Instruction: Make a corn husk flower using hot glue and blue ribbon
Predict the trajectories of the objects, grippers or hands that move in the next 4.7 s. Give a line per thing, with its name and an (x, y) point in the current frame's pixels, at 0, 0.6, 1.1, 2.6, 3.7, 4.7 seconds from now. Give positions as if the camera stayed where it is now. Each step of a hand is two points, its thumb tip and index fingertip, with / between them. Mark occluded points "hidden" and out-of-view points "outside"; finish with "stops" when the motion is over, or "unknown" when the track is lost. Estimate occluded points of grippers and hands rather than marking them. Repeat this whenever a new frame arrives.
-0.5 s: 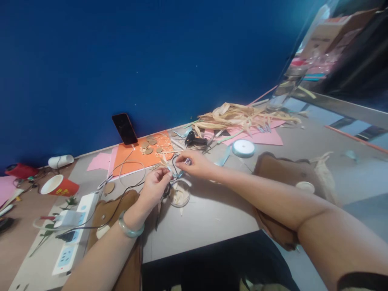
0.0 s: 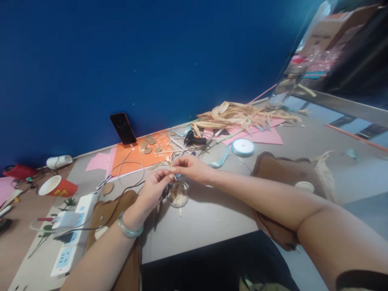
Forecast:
right hand: (169, 171)/(173, 171) (171, 169)/(175, 170) (171, 170)/(175, 172) (169, 180)/(176, 175) (172, 174)/(174, 173) (172, 170)/(176, 171)

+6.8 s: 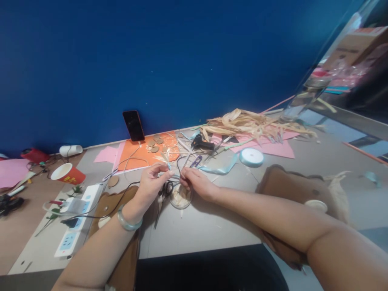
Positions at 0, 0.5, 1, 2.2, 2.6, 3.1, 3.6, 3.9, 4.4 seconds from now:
corn husk flower with blue ribbon-wrapped stem: (167, 160) (165, 159) (164, 161) (181, 165) (181, 165) (181, 165) (181, 165) (178, 165) (176, 165)
left hand: (174, 172)/(169, 175) (174, 173)/(167, 176) (174, 172)/(167, 176) (182, 178)/(182, 182) (178, 170)/(183, 182) (181, 176)/(179, 180) (181, 179)/(180, 182) (182, 176)/(179, 180) (182, 179)/(179, 177)
right hand: (180, 173)/(186, 181) (175, 185)/(177, 188) (180, 170)/(188, 183) (178, 172)/(184, 177) (180, 170)/(185, 174) (180, 170)/(183, 173) (179, 171)/(181, 175) (180, 172)/(180, 171) (178, 175)/(181, 174)

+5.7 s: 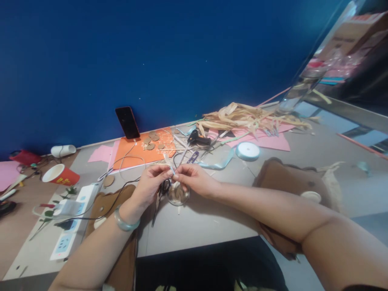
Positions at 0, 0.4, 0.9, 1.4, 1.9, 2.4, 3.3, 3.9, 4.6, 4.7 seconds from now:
corn husk flower with blue ribbon-wrapped stem: (169, 162) (166, 162) (167, 162) (169, 159) (169, 156) (169, 157) (170, 159) (168, 159) (180, 154) (179, 154)
left hand: (175, 171)/(172, 173) (173, 168)/(168, 171) (176, 171)/(172, 174) (176, 173)/(173, 176) (175, 170)/(171, 176) (175, 169)/(173, 174) (177, 173)/(174, 176) (174, 170)/(171, 176) (167, 163)/(167, 168) (170, 167)/(166, 170)
right hand: (172, 176)/(175, 180) (171, 182)/(170, 177) (173, 174)/(175, 177) (172, 175)/(175, 181) (172, 178)/(171, 180) (173, 174)/(175, 179) (172, 174)/(175, 181) (172, 176)/(174, 177) (177, 165)/(181, 167) (176, 166)/(181, 168)

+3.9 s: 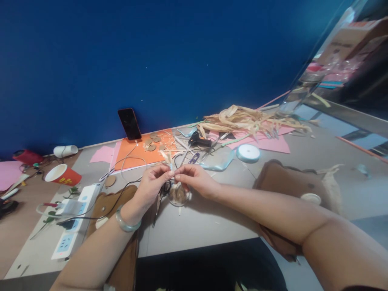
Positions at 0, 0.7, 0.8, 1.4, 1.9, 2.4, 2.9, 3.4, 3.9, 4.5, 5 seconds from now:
corn husk flower with blue ribbon-wrapped stem: (169, 160) (181, 155) (180, 155) (174, 154) (174, 153) (173, 153) (173, 153) (173, 153) (174, 153) (170, 158) (168, 162)
left hand: (176, 171)/(173, 177) (169, 164)/(169, 169) (171, 168)/(167, 171) (165, 161)/(165, 175) (163, 166)/(163, 171) (162, 170)/(161, 175) (167, 168)/(166, 175) (171, 173)/(165, 171) (170, 165)/(167, 174) (179, 175)/(174, 171) (177, 175)/(171, 177)
right hand: (174, 177)/(175, 178) (178, 166)/(182, 168) (178, 167)/(182, 169) (176, 171)/(180, 172) (177, 169)/(181, 171) (178, 168)/(181, 171) (178, 168)/(181, 171) (178, 168)/(181, 171) (178, 169)/(181, 170) (175, 173)/(180, 175) (175, 177)/(177, 181)

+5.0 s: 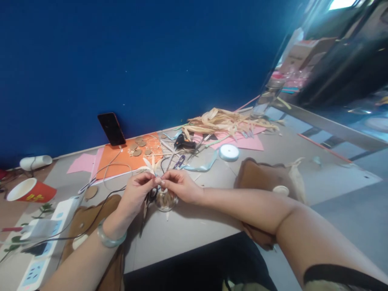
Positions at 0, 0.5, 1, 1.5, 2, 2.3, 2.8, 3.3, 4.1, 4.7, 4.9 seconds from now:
corn husk flower with blue ribbon-wrapped stem: (152, 167) (152, 172) (152, 166) (156, 162) (152, 165) (153, 165) (157, 168) (157, 169) (177, 119) (236, 127) (234, 129)
left hand: (161, 180)/(156, 182) (161, 182)/(156, 182) (161, 180)/(156, 180) (160, 179)/(158, 175) (160, 177)/(157, 181) (160, 177)/(157, 180) (161, 178)/(157, 179) (162, 178)/(157, 176) (159, 180)/(156, 172) stops
right hand: (159, 182)/(162, 186) (159, 183)/(161, 188) (160, 181)/(162, 185) (160, 177)/(164, 179) (160, 179)/(164, 181) (160, 179)/(163, 182) (162, 180)/(162, 185) (162, 180)/(161, 184) (180, 134)/(182, 138) (239, 138)/(241, 142) (237, 142)/(237, 143)

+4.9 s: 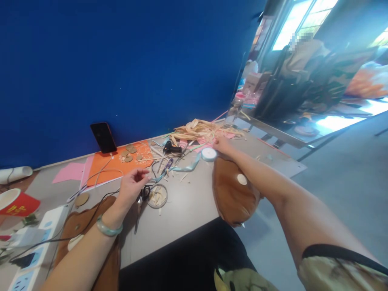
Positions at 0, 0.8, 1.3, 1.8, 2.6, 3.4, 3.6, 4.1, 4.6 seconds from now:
left hand: (152, 177)/(148, 172) (138, 165)/(139, 178) (141, 170)/(136, 169) (146, 170)/(141, 166) (147, 169)/(147, 168) (140, 168)/(141, 170) (135, 169)/(136, 171) (137, 165)/(141, 170) (146, 168)/(145, 171)
right hand: (215, 146)/(215, 147) (184, 147)/(185, 152) (158, 170)/(156, 172) (152, 173)/(150, 172) (148, 173)/(151, 174) (152, 167)/(156, 169) (153, 166)/(157, 172) (151, 169)/(151, 170) (152, 155)/(157, 162)

